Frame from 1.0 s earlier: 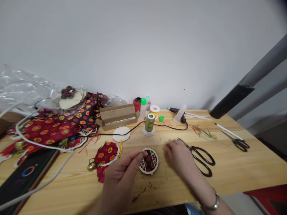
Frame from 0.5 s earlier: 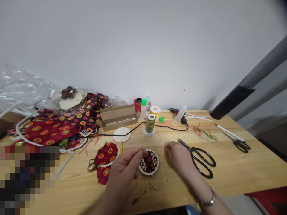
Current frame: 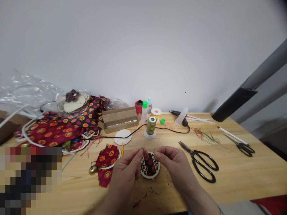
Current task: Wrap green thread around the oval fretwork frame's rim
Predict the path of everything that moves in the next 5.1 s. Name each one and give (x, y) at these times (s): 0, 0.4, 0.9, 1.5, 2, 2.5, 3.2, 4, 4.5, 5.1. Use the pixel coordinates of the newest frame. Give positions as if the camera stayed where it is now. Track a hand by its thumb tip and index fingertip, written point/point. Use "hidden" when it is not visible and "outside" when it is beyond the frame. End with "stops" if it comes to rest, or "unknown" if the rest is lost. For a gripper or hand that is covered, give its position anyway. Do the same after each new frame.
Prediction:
bundle of green thread strands: (144, 150) (145, 152) (146, 152) (144, 152) (143, 152) (147, 155) (148, 154) (151, 154) stops
left hand: (144, 151)/(147, 151) (144, 152)/(148, 149) (146, 154)/(148, 149) (145, 152)/(147, 149) (145, 151)/(148, 152) (151, 156)/(153, 157) (150, 156)/(152, 167) (152, 157)/(154, 165) (153, 158)/(155, 160) (153, 156)/(155, 164)
right hand: (153, 153)/(155, 158) (147, 155)/(147, 160) (145, 156)/(145, 162) (145, 158)/(140, 156) (151, 154)/(147, 152) (148, 158)/(145, 153) (150, 154)/(151, 157) (153, 149)/(155, 152) stops

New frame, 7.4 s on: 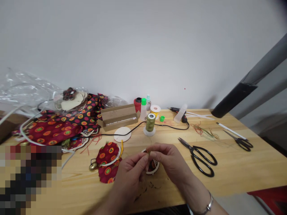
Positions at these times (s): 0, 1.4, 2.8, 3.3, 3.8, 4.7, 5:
bundle of green thread strands: (148, 153) (137, 158) (127, 154) (130, 153) (126, 149) (130, 150) (129, 150)
green thread spool on white base: (151, 123) (151, 123) (151, 123) (151, 123) (151, 123) (153, 117) (151, 120)
left hand: (150, 155)/(150, 167) (138, 160)/(140, 172) (130, 159)/(131, 165) (132, 159)/(133, 161) (130, 156)/(130, 157) (132, 156)/(135, 159) (132, 156)/(134, 159)
right hand: (149, 154)/(147, 153) (142, 122)/(138, 122) (201, 51)/(193, 49) unknown

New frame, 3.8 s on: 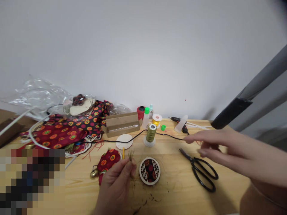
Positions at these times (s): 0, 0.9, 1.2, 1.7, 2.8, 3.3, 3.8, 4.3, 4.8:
bundle of green thread strands: (131, 156) (134, 157) (133, 157) (134, 157) (145, 165) (157, 156) (160, 155) (149, 164) (150, 168)
green thread spool on white base: (151, 134) (155, 126) (153, 129) (157, 126) stops
left hand: (135, 163)/(134, 164) (136, 164)/(138, 168) (136, 164)/(137, 167) (137, 164)/(138, 166) (148, 168)/(149, 184) (148, 168)/(149, 179) (149, 166)/(150, 176) (148, 166)/(149, 175) (150, 169)/(150, 185)
right hand: (195, 147)/(184, 136) (153, 132)/(155, 131) (151, 135)/(154, 134) (157, 134)/(158, 130) (146, 164)/(149, 170) (168, 139)/(171, 146) (186, 132)/(187, 139) (173, 136)/(169, 132) (152, 169)/(145, 166)

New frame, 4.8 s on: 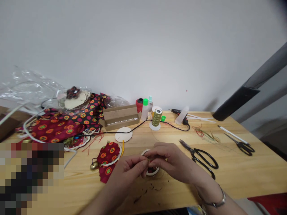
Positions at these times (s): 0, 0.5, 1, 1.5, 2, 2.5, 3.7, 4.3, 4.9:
bundle of green thread strands: (148, 160) (155, 147) (143, 157) (143, 162) (142, 171) (140, 178) (153, 193) stops
left hand: (149, 161)/(149, 176) (136, 151)/(138, 142) (150, 156)/(154, 166) (146, 152)/(149, 156) (143, 151)/(145, 155) (142, 151)/(144, 155) (148, 158)/(152, 156) (151, 163)/(157, 167) (152, 160)/(158, 166)
right hand: (151, 161)/(143, 158) (164, 144)/(165, 150) (154, 161)/(154, 169) (154, 172)/(153, 182) (152, 188)/(151, 195) (143, 206)/(151, 210) (157, 165)/(156, 171) (150, 157)/(150, 157) (153, 153)/(152, 153)

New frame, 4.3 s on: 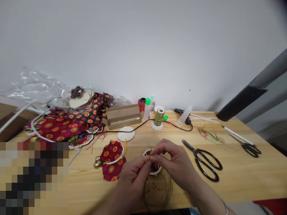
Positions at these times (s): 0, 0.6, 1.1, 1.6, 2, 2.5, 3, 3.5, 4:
bundle of green thread strands: (157, 192) (157, 192) (157, 191) (157, 188) (157, 190) (157, 190) (153, 188) (153, 192) (156, 192)
left hand: (154, 162)/(160, 166) (155, 159)/(160, 165) (155, 162)/(161, 170) (156, 163)/(160, 167) (155, 161)/(158, 166) (151, 158)/(154, 161) (149, 156)/(152, 159) (152, 162)/(156, 171) (152, 166)/(157, 176)
right hand: (153, 156)/(153, 156) (155, 153)/(154, 152) (155, 152)/(157, 158) (176, 131)/(177, 135) (235, 118)/(236, 121) (233, 129)/(233, 120) (156, 166)/(158, 184) (147, 164)/(143, 155) (150, 155)/(150, 159)

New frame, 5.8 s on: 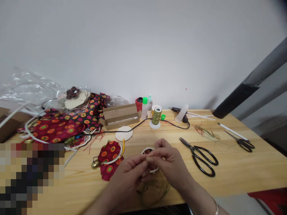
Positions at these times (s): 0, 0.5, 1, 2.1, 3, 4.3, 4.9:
bundle of green thread strands: (154, 191) (154, 191) (154, 190) (153, 188) (143, 185) (150, 185) (151, 185)
left hand: (152, 161)/(157, 161) (152, 161)/(151, 170) (149, 161)/(150, 168) (136, 154)/(137, 154) (118, 155)/(114, 155) (142, 162)/(139, 161) (141, 158)/(142, 160)
right hand: (148, 159)/(147, 159) (147, 162)/(145, 161) (168, 119)/(164, 123) (207, 137)/(206, 142) (200, 104)/(198, 109) (247, 137)/(242, 141) (210, 159)/(203, 151)

